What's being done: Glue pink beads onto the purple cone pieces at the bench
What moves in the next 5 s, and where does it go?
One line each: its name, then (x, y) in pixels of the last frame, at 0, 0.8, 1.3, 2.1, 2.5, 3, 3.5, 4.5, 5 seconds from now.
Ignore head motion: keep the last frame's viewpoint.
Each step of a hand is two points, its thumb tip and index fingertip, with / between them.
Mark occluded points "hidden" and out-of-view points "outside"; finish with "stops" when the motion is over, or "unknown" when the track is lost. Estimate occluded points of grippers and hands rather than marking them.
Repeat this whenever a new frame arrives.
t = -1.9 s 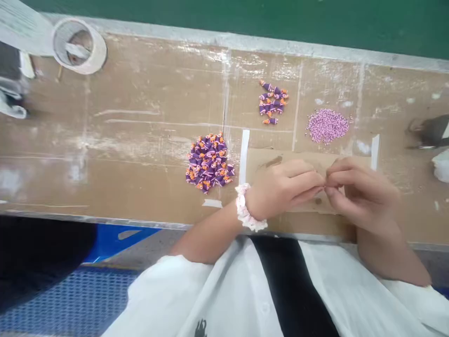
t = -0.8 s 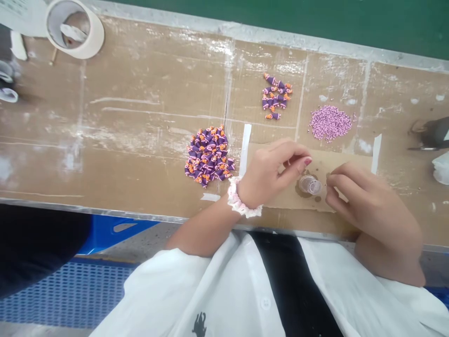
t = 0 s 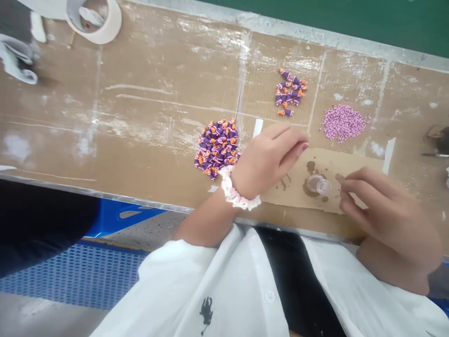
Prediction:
purple cone piece with orange tip: hidden (241, 162) (250, 159) (288, 160) (285, 159) (338, 184) (346, 193) stops
small pink bead: hidden hidden hidden hidden hidden (362, 195) (350, 197) stops
left hand: (303, 145)/(305, 148) (239, 164)/(237, 165) (251, 164)/(247, 165) (296, 161)/(283, 156) (291, 149)/(276, 156) (348, 179)/(332, 180) (357, 190)/(342, 190) (357, 197)/(343, 195) (360, 197)/(341, 194)
right hand: (343, 195)/(343, 200) (341, 200)/(342, 202) (341, 195)/(344, 198) (346, 188)/(349, 192) (347, 187)/(352, 192) (358, 195)/(367, 206) (352, 195)/(357, 207) stops

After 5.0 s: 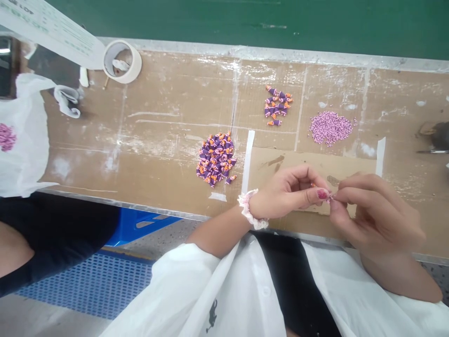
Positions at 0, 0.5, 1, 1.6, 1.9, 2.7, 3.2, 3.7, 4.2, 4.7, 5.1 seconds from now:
purple cone piece with orange tip: (326, 195) (324, 196) (323, 198) (323, 202) (329, 202) (319, 200) (276, 100) hidden hidden hidden hidden
purple cone piece with orange tip: hidden hidden hidden hidden hidden hidden hidden hidden hidden (301, 167) (334, 194)
left hand: (334, 194)/(323, 194) (331, 194)/(320, 197) (326, 198)/(320, 200) (321, 199)/(326, 207) (331, 200)/(334, 203) (327, 197)/(324, 194) (276, 96)/(275, 86) (226, 137)/(222, 140) (230, 137)/(227, 144) (314, 163)/(300, 172) (336, 195)/(328, 201)
right hand: (334, 196)/(335, 206) (333, 197)/(331, 211) (325, 202)/(327, 212) (329, 206)/(330, 208) (330, 204)/(333, 205) (325, 207)/(327, 209) (352, 175)/(357, 175) (345, 179)/(354, 181) (347, 173)/(354, 174) (338, 181)/(350, 162) (330, 197)/(337, 193)

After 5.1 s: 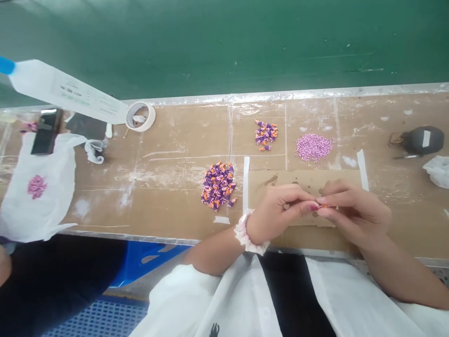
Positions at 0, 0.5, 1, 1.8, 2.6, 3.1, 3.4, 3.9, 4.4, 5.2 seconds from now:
purple cone piece with orange tip: (319, 206) (306, 196) (286, 173) (315, 198) (315, 201) hidden hidden hidden (291, 173) (305, 190)
left hand: (320, 207)/(316, 212) (312, 201)/(311, 204) (294, 176)/(293, 180) (323, 204)/(322, 201) (320, 206)/(316, 207) (314, 202)/(317, 204) (313, 201)/(315, 204) (308, 192)/(312, 191) (301, 176)/(291, 163) (313, 193)/(310, 185)
right hand: (318, 209)/(319, 205) (324, 175)/(317, 171) (318, 163)/(314, 167) (322, 195)/(323, 199) (318, 202)/(319, 203) (319, 201)/(320, 207) (319, 200)/(320, 206) (323, 203)/(325, 209) (314, 203)/(318, 210) (318, 201)/(319, 207)

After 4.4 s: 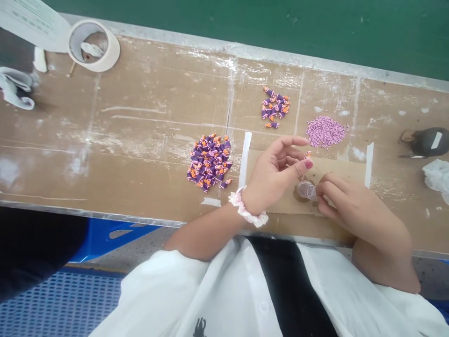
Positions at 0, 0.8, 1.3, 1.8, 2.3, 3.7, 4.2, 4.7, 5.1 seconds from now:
purple cone piece with orange tip: (308, 157) (320, 179) (321, 181) (321, 183) (317, 171) hidden hidden hidden hidden
purple cone piece with orange tip: hidden hidden hidden hidden hidden hidden (310, 161) (325, 177) (325, 180)
left hand: (323, 163)/(307, 146) (334, 184)/(324, 175) (335, 184)/(320, 178) (336, 187)/(318, 180) (325, 168)/(310, 163) (238, 129)/(238, 139) (329, 165)/(305, 172) (338, 184)/(320, 197) (339, 188)/(327, 193)
right hand: (320, 194)/(322, 202) (330, 193)/(336, 200) (330, 191)/(333, 200) (328, 191)/(331, 197) (330, 187)/(334, 189) (329, 152)/(327, 154) (331, 151)/(333, 155) (331, 185)/(336, 189) (330, 190)/(333, 189)

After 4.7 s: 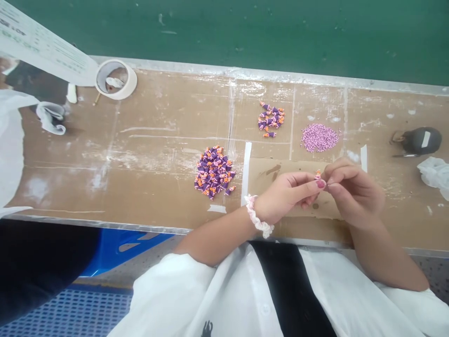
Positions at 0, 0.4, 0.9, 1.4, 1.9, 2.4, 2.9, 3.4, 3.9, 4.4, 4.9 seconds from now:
purple cone piece with orange tip: (319, 179) (320, 181) (316, 181) (321, 188) (323, 192) (325, 195) (296, 155) (302, 158) (314, 178) (319, 188) (321, 192)
small pink bead: (327, 184) (327, 188) (326, 187) (329, 189) (332, 192) (335, 195) (333, 195) (331, 194) stops
left hand: (330, 184)/(317, 197) (331, 187)/(323, 194) (331, 189)/(320, 189) (327, 193)/(322, 196) (329, 195)/(322, 199) (331, 201)/(327, 206) (310, 158)/(308, 163) (309, 160)/(315, 162) (325, 174)/(315, 177) (327, 190)/(317, 190) (330, 194)/(320, 194)
right hand: (325, 186)/(330, 189) (325, 190)/(327, 189) (323, 190)/(328, 187) (326, 192)/(329, 195) (327, 195)/(332, 200) (330, 199)/(335, 206) (320, 198)/(323, 202) (317, 196)/(321, 203) (327, 194)/(332, 199) (331, 200)/(338, 203) (328, 197)/(333, 203)

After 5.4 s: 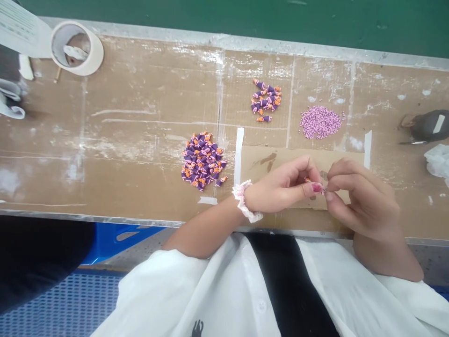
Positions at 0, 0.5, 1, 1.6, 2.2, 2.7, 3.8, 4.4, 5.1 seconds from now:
purple cone piece with orange tip: (316, 186) (313, 186) (283, 113) hidden hidden hidden hidden hidden hidden
small pink bead: hidden hidden hidden hidden hidden (327, 178) (326, 178) (337, 185) (337, 185)
left hand: (335, 195)/(316, 187) (332, 196)/(313, 188) (290, 115)/(289, 110) (297, 144)/(298, 142) (316, 161)/(313, 157) (332, 179)/(325, 181) (326, 184)/(319, 186) (321, 178)/(316, 171) (217, 157)/(218, 158)
right hand: (326, 191)/(329, 199) (324, 193)/(322, 201) (354, 148)/(353, 153) (329, 141)/(325, 139) (334, 141)/(333, 144) (329, 178)/(328, 179) (322, 180)/(326, 183) (333, 191)/(342, 192) (332, 181)/(344, 188)

